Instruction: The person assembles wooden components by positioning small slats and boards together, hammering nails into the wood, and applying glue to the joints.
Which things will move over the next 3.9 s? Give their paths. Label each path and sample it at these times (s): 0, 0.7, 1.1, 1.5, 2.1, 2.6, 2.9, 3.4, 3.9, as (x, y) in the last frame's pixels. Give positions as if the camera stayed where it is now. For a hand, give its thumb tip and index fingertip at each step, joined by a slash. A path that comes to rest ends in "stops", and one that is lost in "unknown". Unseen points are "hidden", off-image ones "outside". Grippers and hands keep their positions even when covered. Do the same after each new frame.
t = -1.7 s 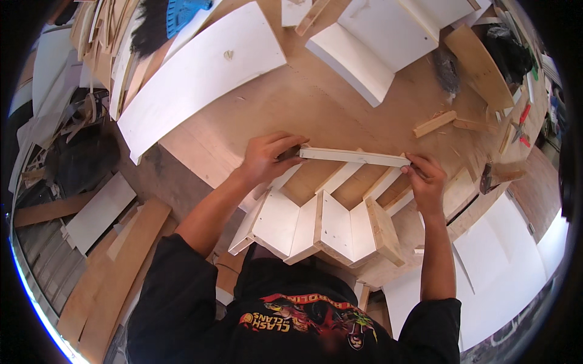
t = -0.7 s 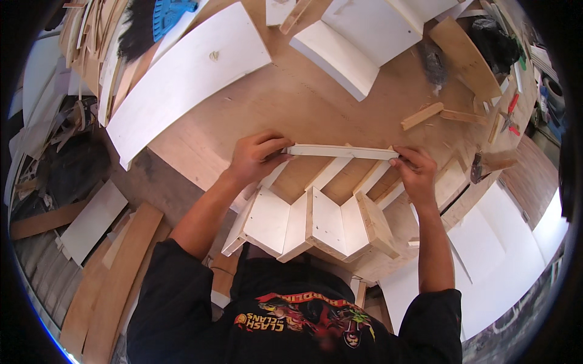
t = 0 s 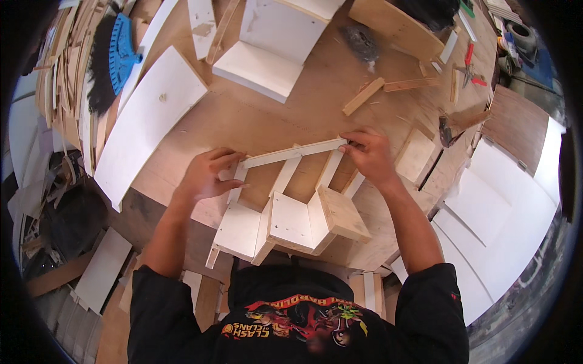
narrow white wooden slat: (294, 152) (301, 151) (302, 147) stops
left hand: (240, 175)/(240, 155) (321, 151)/(324, 138) (317, 151)/(326, 134) (315, 151)/(328, 134) (314, 153)/(326, 137) (312, 154)/(330, 136) (315, 154)/(328, 137) (318, 152)/(322, 140) (319, 152)/(317, 141)
right hand: (341, 149)/(342, 135) (337, 148)/(344, 133) (364, 152)/(370, 138) (340, 162)/(350, 140) (334, 164)/(346, 139) (329, 168)/(343, 139) stops

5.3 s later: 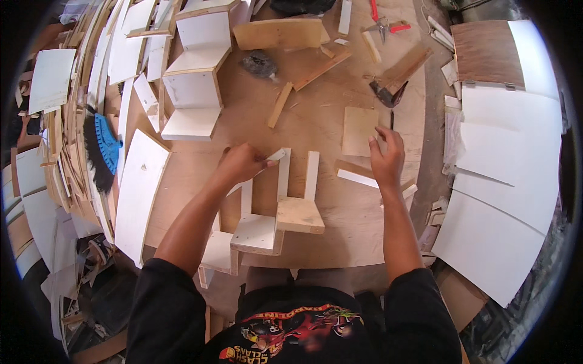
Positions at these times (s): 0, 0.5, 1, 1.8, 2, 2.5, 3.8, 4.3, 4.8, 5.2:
narrow white wooden slat: (255, 171) (256, 169) (262, 166) (266, 164) stops
claw hammer with wooden handle: (401, 77) (400, 78) (363, 157) (325, 174) stops
left hand: (273, 163)/(261, 163) (274, 162)/(261, 162) (278, 161)/(266, 161) stops
right hand: (374, 138)/(379, 127) (397, 88)/(388, 78) (353, 146)/(349, 126) (319, 162)/(310, 132) (320, 161)/(310, 132) (318, 162)/(310, 133) (320, 165)/(316, 139) (318, 165)/(311, 137) stops

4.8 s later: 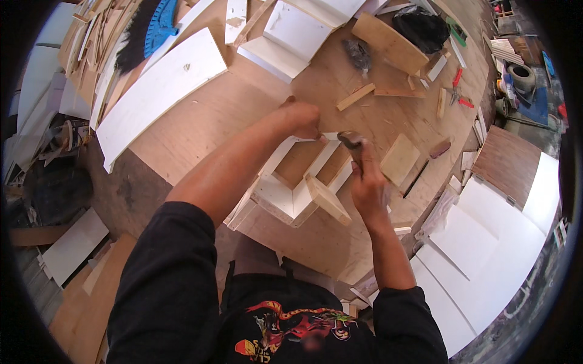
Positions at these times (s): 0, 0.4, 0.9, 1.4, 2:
narrow white wooden slat: (302, 138) (303, 139) (299, 136) (289, 137) (282, 143)
claw hammer with wooden handle: (367, 173) (368, 172) (391, 174) (382, 159) (382, 159)
left hand: (320, 142)/(307, 133) (320, 141)/(306, 133) (317, 140)/(306, 130) (315, 138)/(306, 127) (244, 162)/(253, 129)
right hand: (354, 164)/(367, 137) (355, 163)/(368, 136) (377, 158)/(385, 138) (329, 146)/(330, 125) (310, 150)/(305, 131)

